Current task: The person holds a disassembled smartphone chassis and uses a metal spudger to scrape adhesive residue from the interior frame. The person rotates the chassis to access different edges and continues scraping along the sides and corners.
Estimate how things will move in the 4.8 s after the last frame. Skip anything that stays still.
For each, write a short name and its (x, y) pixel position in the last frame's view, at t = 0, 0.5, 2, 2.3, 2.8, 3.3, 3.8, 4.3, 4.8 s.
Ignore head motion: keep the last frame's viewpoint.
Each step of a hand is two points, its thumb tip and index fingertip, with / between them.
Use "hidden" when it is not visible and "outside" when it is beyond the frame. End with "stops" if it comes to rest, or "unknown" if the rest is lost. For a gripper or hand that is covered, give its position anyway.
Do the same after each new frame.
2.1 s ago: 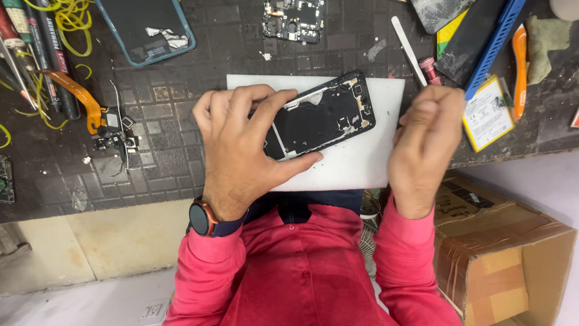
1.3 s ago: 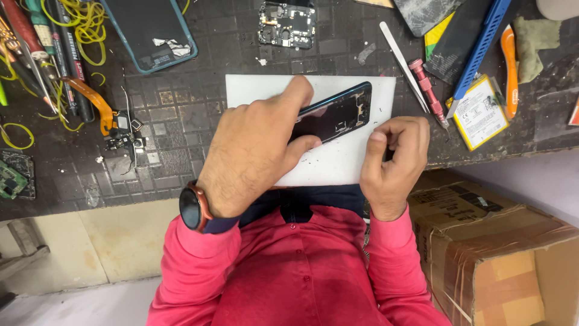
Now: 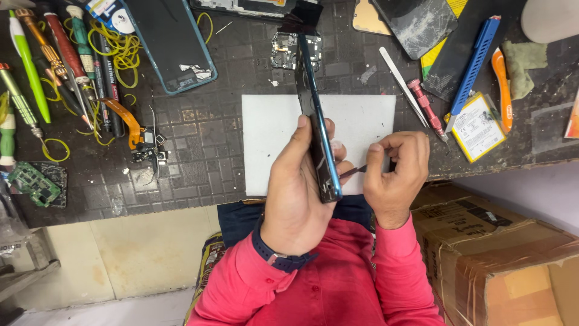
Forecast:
blue-edged smartphone chassis: (317, 118) (327, 120) (310, 137) (325, 144) (326, 141) (330, 145) (328, 156) (324, 172) (330, 164)
left hand: (297, 119)/(323, 128) (303, 122)/(336, 130) (274, 110)/(299, 97) (291, 105)/(319, 123) (296, 110)/(318, 118) (297, 109)/(324, 121) (293, 117)/(318, 102) (297, 134)/(319, 93) (305, 125)/(325, 96)
right hand: (376, 146)/(383, 149) (376, 141)/(384, 148) (342, 184)/(312, 164) (360, 200)/(323, 168) (378, 212)/(329, 177) (382, 218)/(328, 178) (363, 225)/(326, 175) (353, 228)/(320, 173) (350, 227)/(320, 174)

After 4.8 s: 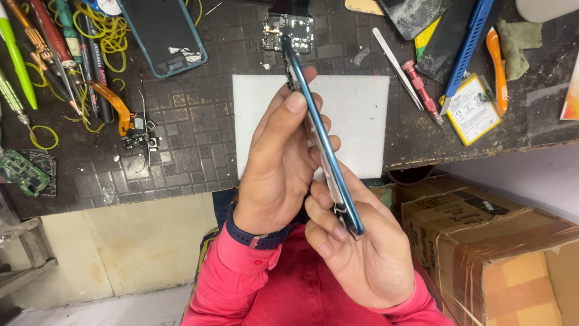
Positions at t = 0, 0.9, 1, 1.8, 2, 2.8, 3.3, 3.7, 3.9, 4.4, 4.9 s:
blue-edged smartphone chassis: (321, 140) (324, 127) (314, 128) (312, 214) (332, 201) (322, 174) (315, 174) (332, 173) (332, 173) (336, 173) (332, 181)
left hand: (292, 98)/(314, 72) (287, 89)/(326, 91) (282, 85)/(314, 94) (332, 166)/(330, 139) (222, 109)/(289, 103) (263, 110)/(284, 103) (269, 100)/(299, 106) (281, 101)/(313, 116) (280, 102)/(316, 116) (283, 103)/(322, 119) (292, 116)/(313, 111)
right hand: (342, 203)/(312, 153) (361, 197)/(327, 183) (352, 206)/(314, 168) (346, 180)/(338, 179) (369, 159)/(377, 161) (337, 206)/(367, 201) (321, 218)/(379, 218) (338, 213)/(428, 201) (339, 216)/(436, 201) (348, 217)/(443, 203) (339, 234)/(437, 216)

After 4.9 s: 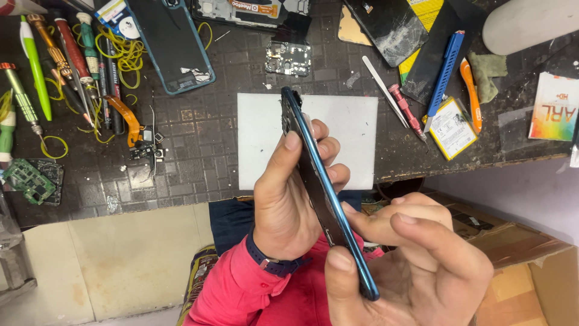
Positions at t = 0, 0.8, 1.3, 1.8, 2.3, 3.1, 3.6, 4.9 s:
blue-edged smartphone chassis: (326, 190) (327, 186) (330, 179) (335, 172) (340, 172) (343, 171) (341, 174) (335, 162)
left hand: (291, 134)/(309, 131) (293, 130)/(316, 128) (298, 130)/(322, 131) (300, 133)/(328, 139) (302, 137)/(334, 141) (307, 133)/(337, 140) (306, 137)/(338, 144) (297, 168)/(300, 139)
right hand: (332, 236)/(415, 217) (333, 231)/(413, 212) (340, 216)/(419, 196) (348, 202)/(422, 165) (357, 196)/(409, 168) (358, 196)/(417, 170) (354, 209)/(440, 169) (407, 179)/(412, 160)

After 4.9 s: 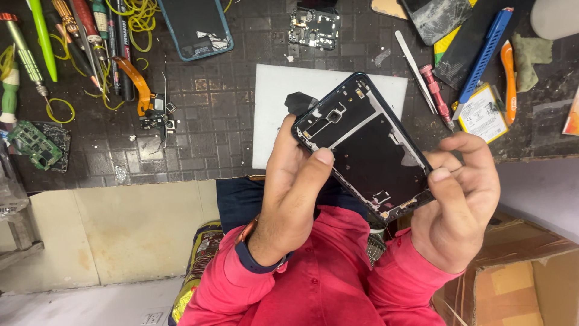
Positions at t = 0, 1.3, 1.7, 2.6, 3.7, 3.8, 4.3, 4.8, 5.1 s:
blue-edged smartphone chassis: (364, 148) (364, 168) (367, 168) (353, 172) (334, 158) (322, 157) (290, 149) (329, 132) (329, 119)
left hand: (326, 152)/(332, 120) (349, 163)/(355, 132) (350, 166)/(357, 137) (337, 159)/(347, 134) (317, 147)/(316, 113) (305, 144)/(300, 111) (279, 130)/(260, 101) (338, 119)/(329, 91) (344, 105)/(344, 82)
right hand: (437, 172)/(446, 152) (432, 147)/(402, 149) (437, 145)/(408, 149) (427, 138)/(392, 143) (398, 144)/(393, 121) (376, 162)/(361, 149) (371, 165)/(366, 158) (369, 151)/(363, 153) (390, 140)/(375, 151)

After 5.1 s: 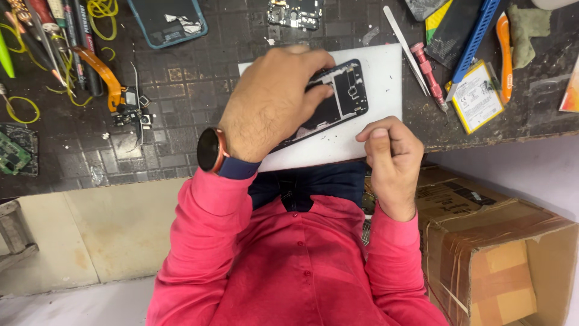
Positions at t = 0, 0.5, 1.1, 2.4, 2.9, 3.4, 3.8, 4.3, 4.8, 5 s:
blue-edged smartphone chassis: (312, 107) (309, 100) (311, 106) (307, 94) (303, 105) (305, 102) (306, 102) (303, 99) (274, 119) (272, 111)
metal tweezers: (406, 50) (406, 50) (398, 49) (525, 102) (406, 161) (357, 175) (347, 179) (359, 175) (367, 162) (359, 166)
white foam pad: (324, 109) (324, 109) (324, 109) (324, 109) (324, 109) (324, 109) (324, 109) (324, 109) (322, 103) (320, 93)
left hand: (326, 91)/(326, 67) (305, 126)/(292, 76) (311, 140)/(297, 86) (316, 93)/(292, 79) (309, 99)/(282, 88) (317, 95)/(285, 91) (317, 94)/(286, 90) (314, 88)/(288, 76) (289, 104)/(260, 81) (285, 99)/(255, 82)
right hand: (377, 127)/(363, 138) (402, 125)/(391, 132) (414, 91)/(423, 77) (523, 108)/(540, 89) (363, 154)/(375, 151) (338, 161)/(349, 164) (332, 163)/(340, 166) (341, 164)/(358, 155) (357, 148)/(362, 150) (331, 158)/(356, 160)

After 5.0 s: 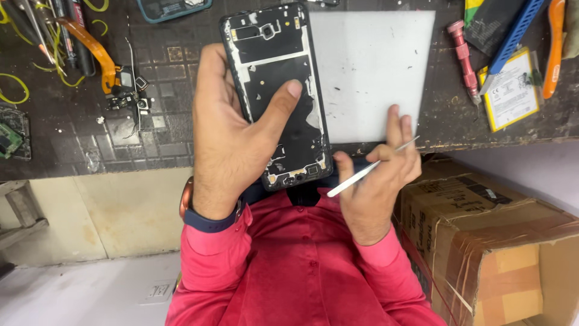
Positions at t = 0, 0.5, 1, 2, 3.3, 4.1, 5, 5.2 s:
blue-edged smartphone chassis: (278, 98) (316, 93) (312, 87) (312, 89) (314, 86) (317, 82) (312, 84) (313, 85)
metal tweezers: (373, 167) (393, 173) (411, 175) (392, 158) (364, 165) (424, 143) (385, 124) (385, 123)
white foam pad: (335, 78) (327, 112) (334, 96) stops
left hand: (294, 85)/(260, 63) (332, 77)/(299, 53) (330, 73)/(299, 41) (327, 79)/(295, 58) (328, 80)/(296, 57) (330, 77)/(300, 43) (326, 73)/(297, 40) (325, 77)/(296, 43)
right hand: (341, 151)/(369, 156) (358, 148)/(391, 162) (402, 158)/(407, 143) (369, 136)/(383, 129) (348, 130)/(355, 130) (393, 143)/(419, 118) (362, 119)/(366, 112) (364, 117)/(369, 111)

